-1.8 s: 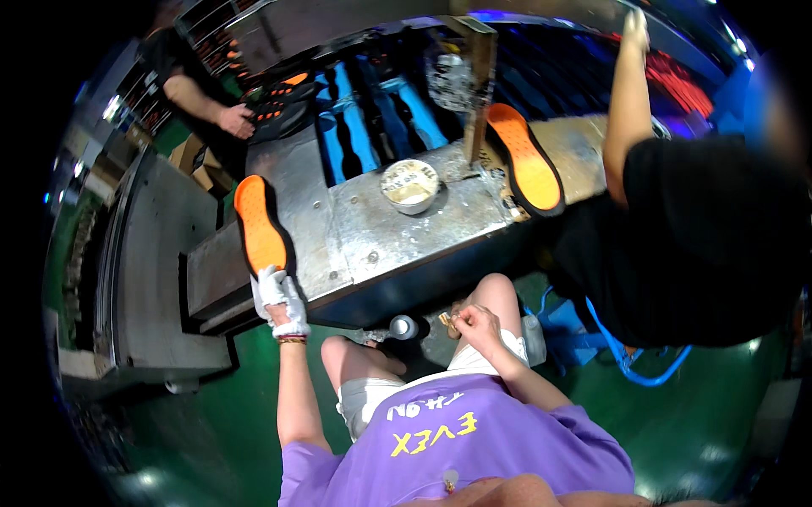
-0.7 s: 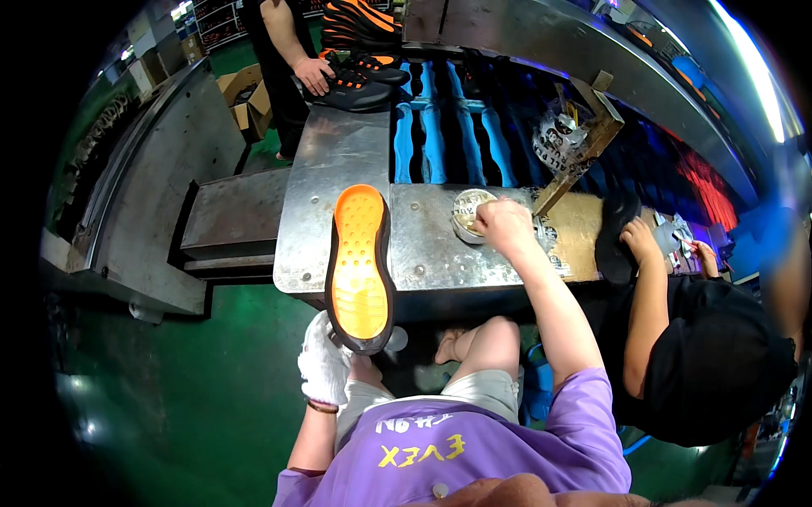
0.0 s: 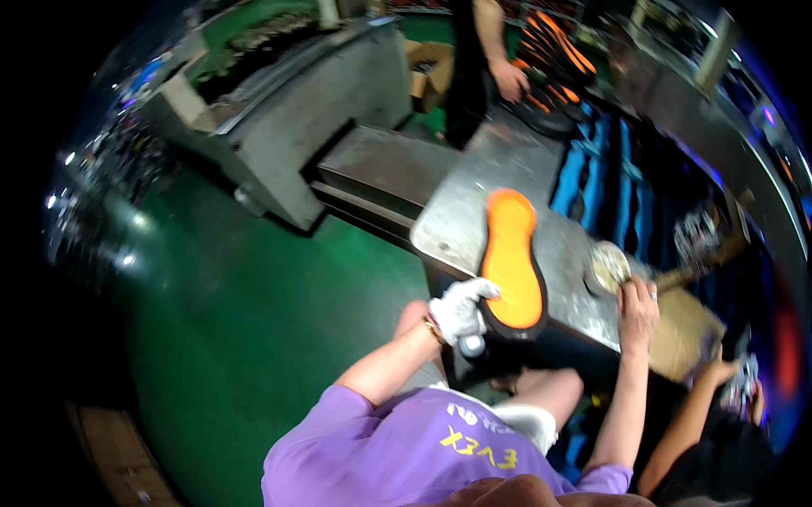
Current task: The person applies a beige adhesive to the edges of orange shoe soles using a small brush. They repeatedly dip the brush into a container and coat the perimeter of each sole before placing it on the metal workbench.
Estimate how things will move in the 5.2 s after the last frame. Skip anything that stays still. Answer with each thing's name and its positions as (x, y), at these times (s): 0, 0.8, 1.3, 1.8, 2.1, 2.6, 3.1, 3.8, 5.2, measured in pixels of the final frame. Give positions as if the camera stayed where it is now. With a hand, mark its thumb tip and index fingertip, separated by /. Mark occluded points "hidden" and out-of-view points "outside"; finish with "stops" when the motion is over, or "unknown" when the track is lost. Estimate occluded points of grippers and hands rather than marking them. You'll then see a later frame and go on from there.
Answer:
orange and black shoe sole: (513, 262) (430, 216) (415, 223) (423, 225) (426, 225) (425, 234) (446, 231) (448, 227) (446, 220)
small glue brush: (622, 281) (539, 321) (541, 311) (541, 314) (530, 336) (539, 327) (543, 325) (533, 343) (541, 328)
left hand: (496, 292)/(505, 286) (497, 322)/(495, 307) (489, 335)/(490, 323) (476, 324)/(476, 311) (481, 318)/(479, 312) (492, 347)/(492, 325) (495, 332)/(484, 314) (490, 329)/(482, 313) (490, 334)/(490, 329)
right hand: (622, 292)/(626, 287) (552, 346)/(551, 334) (541, 326)/(550, 324) (541, 331)/(552, 328) (537, 353)/(544, 350) (540, 341)/(551, 342) (544, 336)/(553, 342) (539, 358)/(548, 359) (542, 338)/(549, 347)

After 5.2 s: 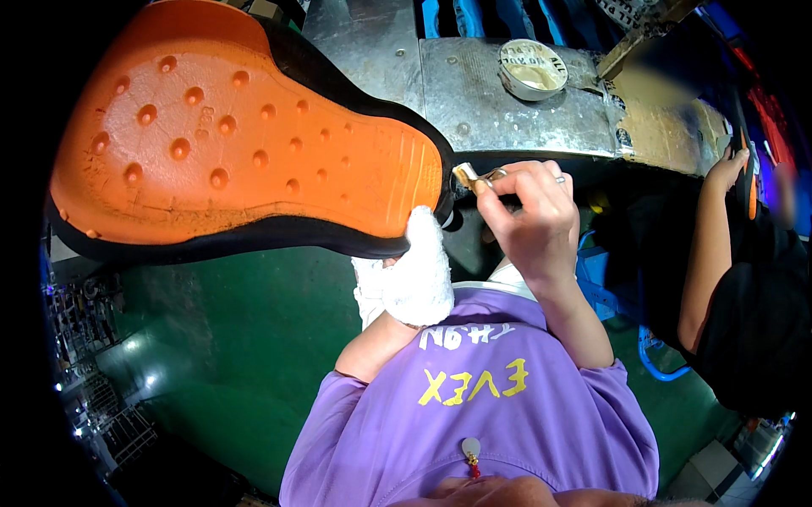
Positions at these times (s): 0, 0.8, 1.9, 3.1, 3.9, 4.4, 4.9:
orange and black shoe sole: (251, 144) (245, 169) (254, 165) (274, 135) (253, 139) (346, 128) (679, 124)
small glue brush: (476, 177) (484, 189) (489, 174) (488, 208) (494, 228) (490, 253) (493, 248)
left hand: (423, 216)/(422, 208) (422, 213)/(394, 201) (426, 215)/(400, 202) (416, 219)/(414, 199) (279, 175)/(279, 131) (371, 203)/(367, 169) (651, 144)/(638, 136)
right hand: (484, 190)/(499, 196) (485, 204)/(501, 207) (492, 184)/(506, 191) (506, 227)/(519, 221) (504, 235)/(515, 235) (495, 248)/(503, 249) (495, 243)/(501, 245)

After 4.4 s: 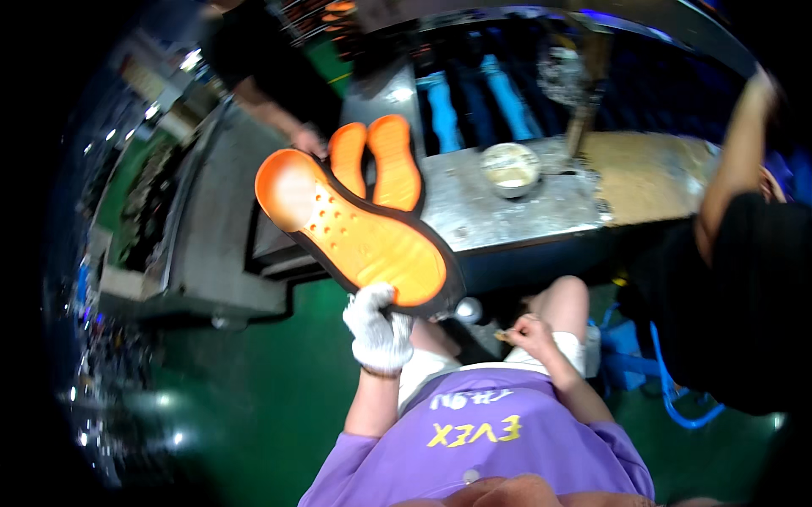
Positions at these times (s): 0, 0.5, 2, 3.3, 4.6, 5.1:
orange and black shoe sole: (359, 238) (642, 175) (612, 130) stops
orange and black shoe sole: (396, 165) (396, 165) (417, 225) (290, 248) (304, 249) (309, 243)
small glue brush: (506, 336) (509, 332) (508, 170) (462, 256) (468, 276) (467, 266)
left hand: (387, 289)/(385, 265) (623, 204)/(615, 201) (394, 253)/(412, 244) (422, 272)/(415, 264) (422, 286)/(427, 284) (425, 290)/(418, 280)
right hand: (511, 332)/(518, 332) (510, 327)/(517, 328) (515, 173)/(520, 170) (474, 270)/(476, 262) (481, 290)/(480, 280) (471, 276)/(479, 275)

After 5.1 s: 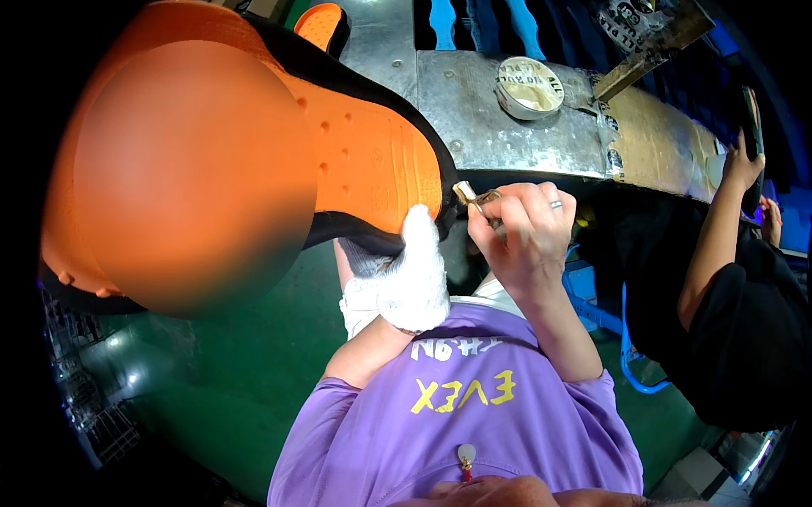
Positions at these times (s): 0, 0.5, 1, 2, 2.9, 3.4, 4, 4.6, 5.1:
orange and black shoe sole: (251, 155) (264, 138) (271, 122) (258, 137) (250, 166) (245, 180) (248, 183) (243, 195) (240, 182)
small glue brush: (475, 198) (480, 193) (490, 186) (486, 200) (490, 225) (486, 232) (492, 220) (479, 220) (506, 214)
left hand: (409, 219)/(397, 203) (420, 217)/(415, 213) (413, 201)/(433, 215) (420, 208)/(408, 196) (405, 211)/(400, 193) (415, 215)/(403, 198) (401, 222)/(437, 204) (388, 222)/(404, 210) (402, 218)/(412, 217)
right hand: (477, 211)/(492, 213) (481, 205)/(495, 207) (488, 200)/(503, 204) (490, 214)/(507, 218) (498, 240)/(516, 240) (495, 248)/(513, 247) (497, 239)/(513, 238) (479, 236)/(495, 240) (508, 226)/(522, 234)

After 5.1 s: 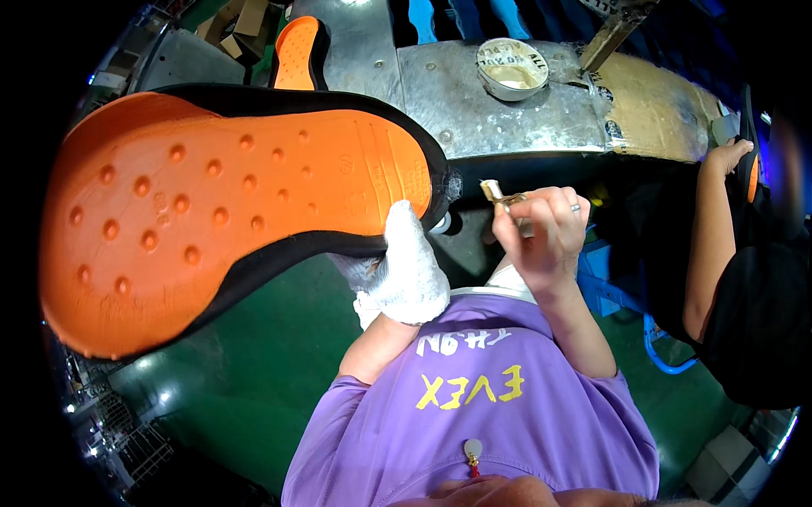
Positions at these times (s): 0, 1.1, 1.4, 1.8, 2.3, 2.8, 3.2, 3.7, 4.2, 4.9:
orange and black shoe sole: (235, 196) (642, 107) stops
orange and black shoe sole: (298, 55) (298, 55) (283, 99) (345, 162) (365, 160) (367, 157) (272, 150) (205, 212) (210, 218) (226, 191)
small glue brush: (500, 196) (507, 235) (506, 238) (546, 145) (513, 74) (518, 72) (524, 141) (450, 194) (447, 187) (466, 182)
left hand: (394, 212)/(406, 211) (384, 127)/(378, 88) (317, 163)/(314, 154) (382, 263)/(359, 241) (333, 222)/(361, 201) (348, 199)/(375, 176) (383, 200)/(366, 175) (397, 225)/(398, 218) (404, 227)/(411, 223) (399, 228)/(394, 225)
right hand: (504, 209)/(518, 216) (509, 233)/(517, 238) (514, 235)/(519, 237) (561, 152)/(570, 153) (514, 78)/(521, 77) (527, 74)/(532, 71) (538, 158)/(547, 153) (472, 219)/(475, 205) (458, 207)/(465, 202) (476, 192)/(487, 199)

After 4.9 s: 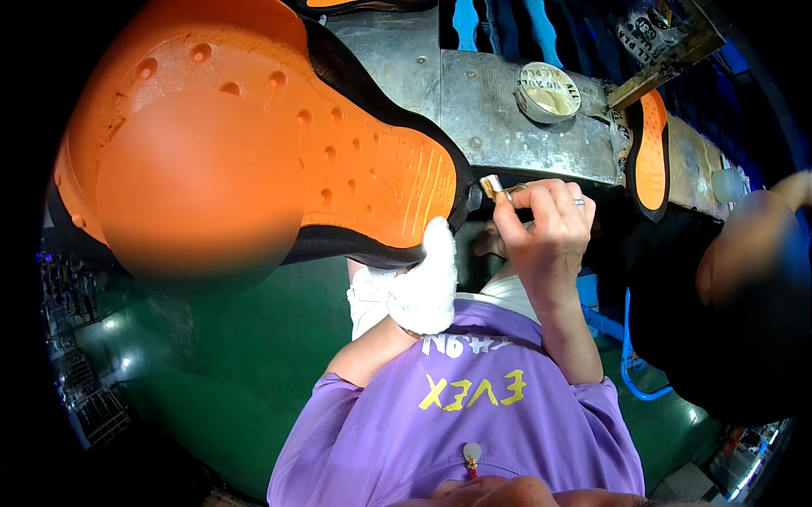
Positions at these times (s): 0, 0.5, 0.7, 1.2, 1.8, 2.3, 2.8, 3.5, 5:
orange and black shoe sole: (266, 146) (267, 157) (271, 142) (262, 142) (262, 150) (288, 132) (289, 134) (307, 119) (317, 111)
small glue brush: (499, 190) (488, 198) (490, 212) (490, 211) (493, 199) (512, 189) (494, 209) (509, 197) (509, 215)
left hand: (422, 223)/(416, 219) (421, 225)/(406, 213) (436, 232)/(419, 213) (423, 231)/(404, 207) (403, 233)/(409, 214) (424, 225)/(419, 219) (424, 227)/(415, 215) (437, 224)/(419, 208) (433, 224)/(427, 209)
right hand: (506, 201)/(517, 209) (502, 211)/(516, 215) (509, 232)/(519, 227) (498, 224)/(514, 228) (496, 211)/(513, 220) (515, 199)/(529, 209) (504, 223)/(520, 224) (514, 210)/(529, 219) (522, 238)/(539, 235)

